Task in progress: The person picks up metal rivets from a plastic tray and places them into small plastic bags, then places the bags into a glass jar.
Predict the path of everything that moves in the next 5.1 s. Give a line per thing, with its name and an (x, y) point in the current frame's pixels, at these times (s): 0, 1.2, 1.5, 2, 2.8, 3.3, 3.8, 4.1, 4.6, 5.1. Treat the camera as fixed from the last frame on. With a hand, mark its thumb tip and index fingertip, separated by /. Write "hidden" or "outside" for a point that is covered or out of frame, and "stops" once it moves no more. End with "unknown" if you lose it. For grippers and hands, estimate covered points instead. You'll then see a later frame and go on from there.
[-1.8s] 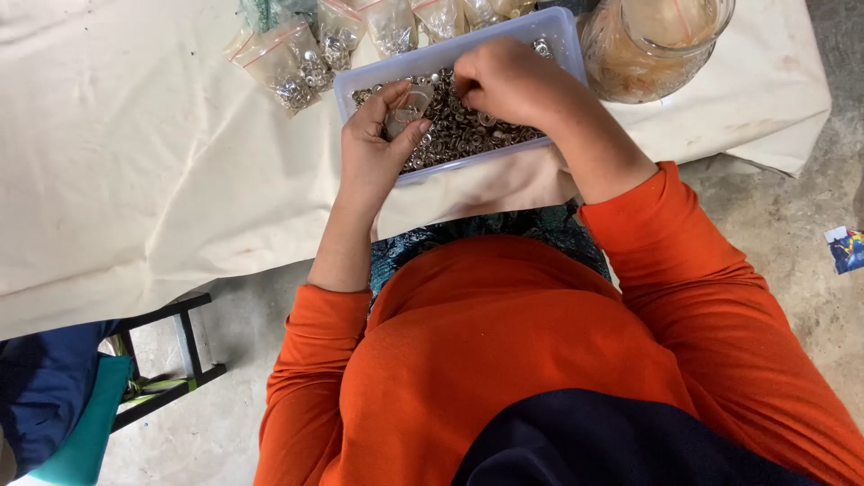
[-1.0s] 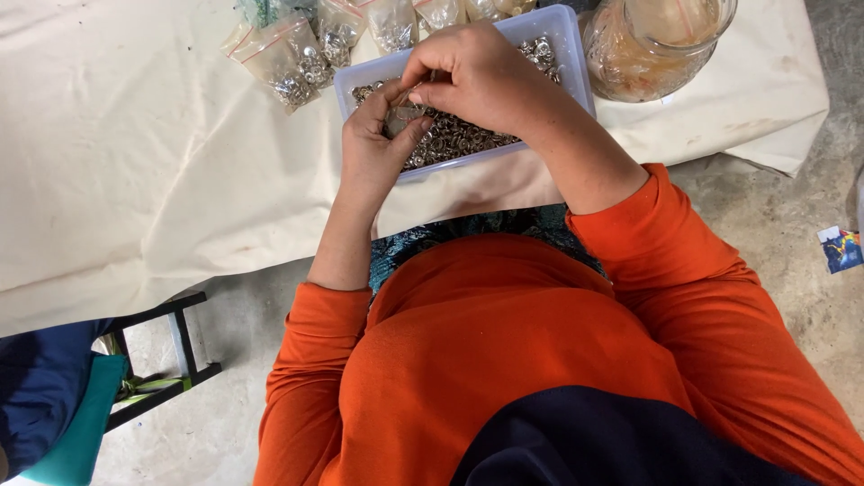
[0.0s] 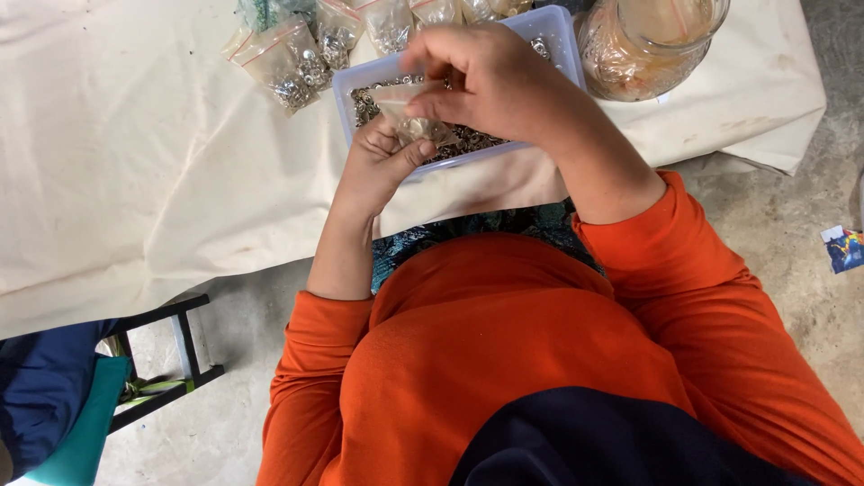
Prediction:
small clear zip bag with red stripe: (409, 113) (278, 79) (286, 51) (295, 45) (294, 62) stops
small clear zip bag with red stripe: hidden hidden hidden hidden (492, 117) (442, 176) (449, 208) (454, 226) (461, 256) (463, 263)
left hand: (433, 144)/(426, 130) (298, 104)/(296, 97) (324, 75)/(322, 76) (305, 80)/(263, 28) (431, 151)/(484, 140) (442, 171)/(457, 164) (467, 219)/(484, 203) (465, 230)/(496, 207) (469, 281)/(488, 240) (462, 286)/(484, 246)
right hand: (406, 114)/(408, 71) (545, 203)/(533, 179) (553, 213)/(539, 193) (570, 194)/(567, 178) (476, 153)/(492, 137) (498, 193)/(487, 183) (473, 224)/(462, 212) (473, 258)/(453, 254) (465, 280)/(490, 284) (410, 111)/(355, 109)

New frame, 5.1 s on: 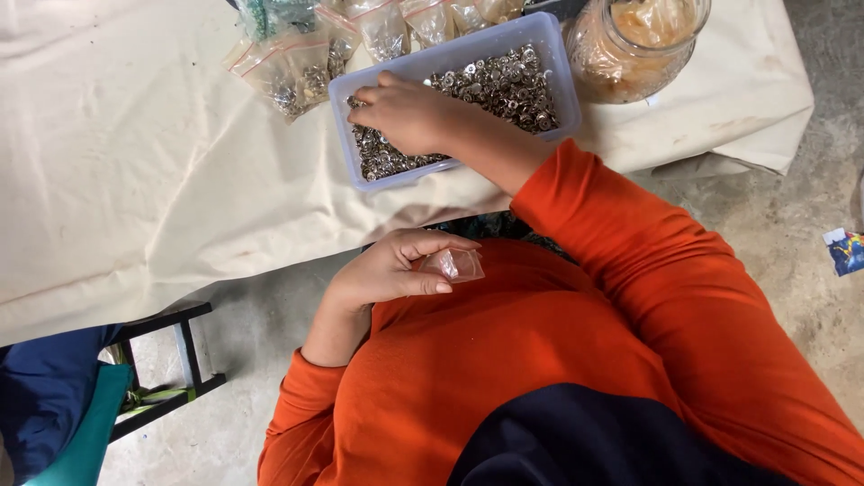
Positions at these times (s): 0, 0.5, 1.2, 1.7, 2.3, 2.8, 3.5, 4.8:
small clear zip bag with red stripe: (454, 265) (375, 211) (348, 171) (377, 104) (390, 112) (401, 115) (397, 120) (375, 104)
left hand: (453, 287)/(474, 248) (371, 234)/(389, 190) (350, 181)/(350, 131) (395, 117)/(367, 75) (410, 123)/(383, 78) (420, 128)/(401, 86) (418, 126)/(404, 87) (391, 114)/(366, 76)
right hand: (403, 118)/(349, 117) (447, 96)/(438, 117) (446, 118)/(466, 120) (473, 110)/(461, 115) (461, 74)/(455, 67) (431, 84)/(418, 73) (411, 95)/(393, 98) (448, 97)/(441, 98)

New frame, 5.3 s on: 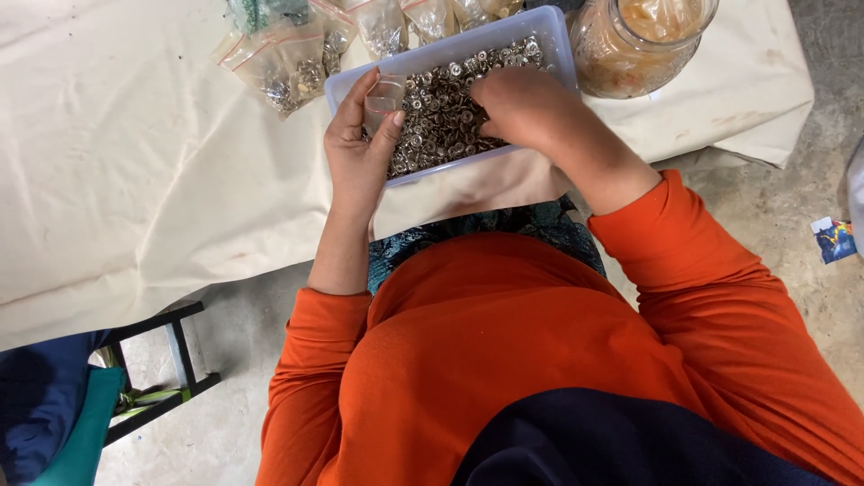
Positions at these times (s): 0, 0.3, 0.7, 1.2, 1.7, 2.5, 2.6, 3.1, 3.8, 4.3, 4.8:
small clear zip bag with red stripe: (383, 103) (387, 104) (400, 109) (397, 114) (398, 109) (392, 105) (392, 105) (399, 110) (399, 113) (399, 115) (392, 107)
large bronze metal button: hidden hidden (452, 71) (414, 82) (415, 75) hidden hidden hidden hidden hidden hidden
left hand: (401, 113)/(374, 73) (404, 114)/(380, 73) (420, 124)/(395, 81) (419, 122)/(400, 79) (416, 122)/(398, 80) (408, 118)/(385, 76) (410, 118)/(385, 76) (417, 124)/(397, 83) (418, 124)/(397, 82) (418, 123)/(399, 79) (411, 120)/(386, 77)
right hand: (488, 134)/(494, 116) (478, 120)/(460, 109) (456, 75)/(433, 65) (410, 88)/(392, 92) (414, 79)/(400, 71) (448, 118)/(448, 113) (453, 113)/(445, 113) (451, 77)/(442, 69) (431, 87)/(412, 83) (416, 93)/(394, 87) (466, 143)/(446, 100)

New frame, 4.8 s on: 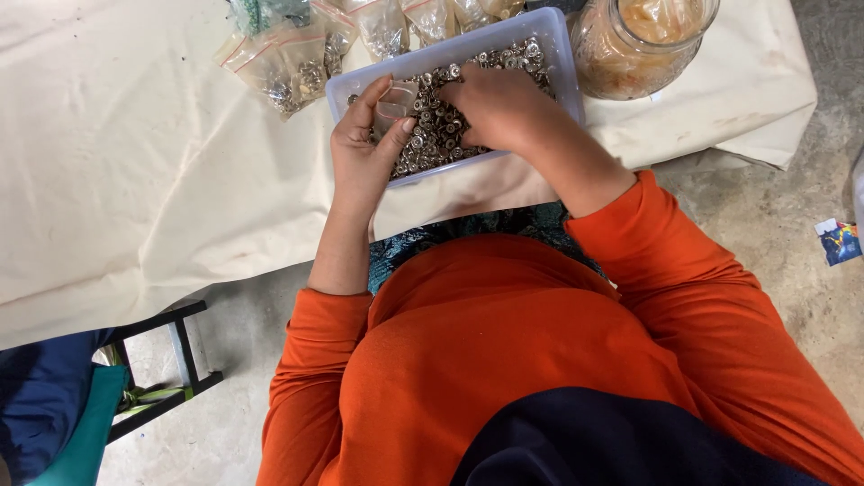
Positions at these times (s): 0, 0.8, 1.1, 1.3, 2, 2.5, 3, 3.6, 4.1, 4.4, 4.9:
small clear zip bag with red stripe: (393, 107) (398, 108) (400, 109) (399, 109) (399, 111) (399, 112) (396, 114) (365, 100) (384, 104) (399, 109) (400, 112)
left hand: (412, 119)/(387, 77) (415, 123)/(393, 81) (416, 123)/(396, 81) (418, 124)/(396, 82) (418, 122)/(398, 80) (419, 122)/(399, 81) (417, 123)/(402, 85) (380, 113)/(353, 75) (401, 118)/(377, 79) (415, 123)/(393, 82) (419, 125)/(401, 82)
right hand: (467, 143)/(447, 100) (454, 73)/(434, 64) (454, 68)/(432, 68) (438, 64)/(418, 65) (413, 82)/(397, 86) (410, 79)/(395, 82) (415, 85)/(371, 90) (431, 155)/(394, 130) (456, 95)/(443, 87) (446, 69)/(440, 62) (410, 75)/(398, 74)

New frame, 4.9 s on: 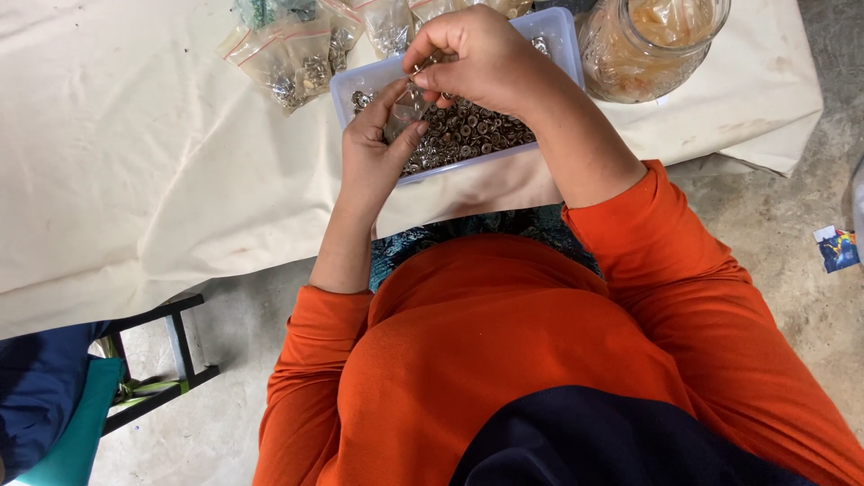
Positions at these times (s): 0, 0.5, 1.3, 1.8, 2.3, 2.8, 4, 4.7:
right hand: (417, 74)/(405, 72) (412, 70)/(400, 61) (415, 81)/(405, 74) (423, 86)/(395, 90) (449, 75)/(435, 70) (474, 86)/(461, 80) (418, 87)/(410, 89) (468, 118)/(452, 113)

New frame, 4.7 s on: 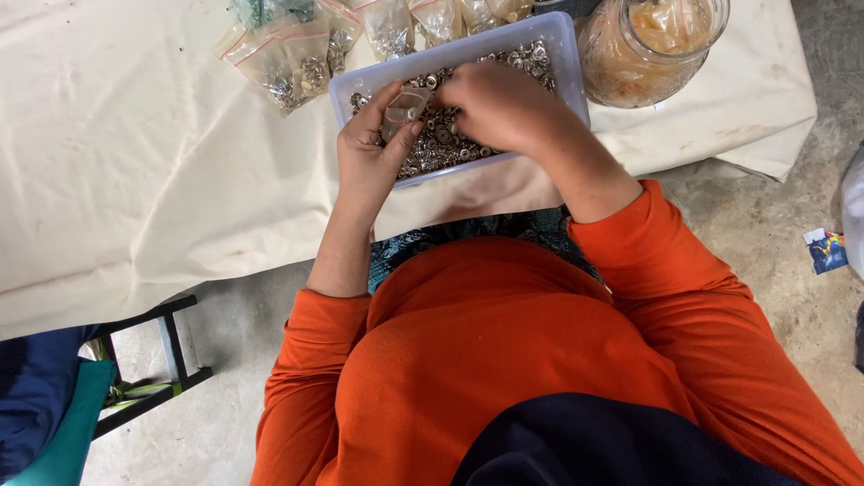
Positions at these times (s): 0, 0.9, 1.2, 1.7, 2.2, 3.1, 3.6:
small clear zip bag with red stripe: (404, 112) (408, 115) (405, 116) (406, 115) (412, 117) (398, 124) (294, 53)
left hand: (418, 122)/(403, 83) (423, 126)/(405, 84) (424, 127)/(405, 84) (424, 128)/(406, 85) (420, 129)/(401, 78) (403, 134)/(413, 110) (315, 81)/(308, 90)
right hand: (468, 122)/(452, 116) (449, 85)/(445, 83) (412, 94)/(407, 92) (424, 92)/(408, 73) (429, 107)/(424, 106) (443, 136)/(429, 101) (543, 172)/(530, 147)

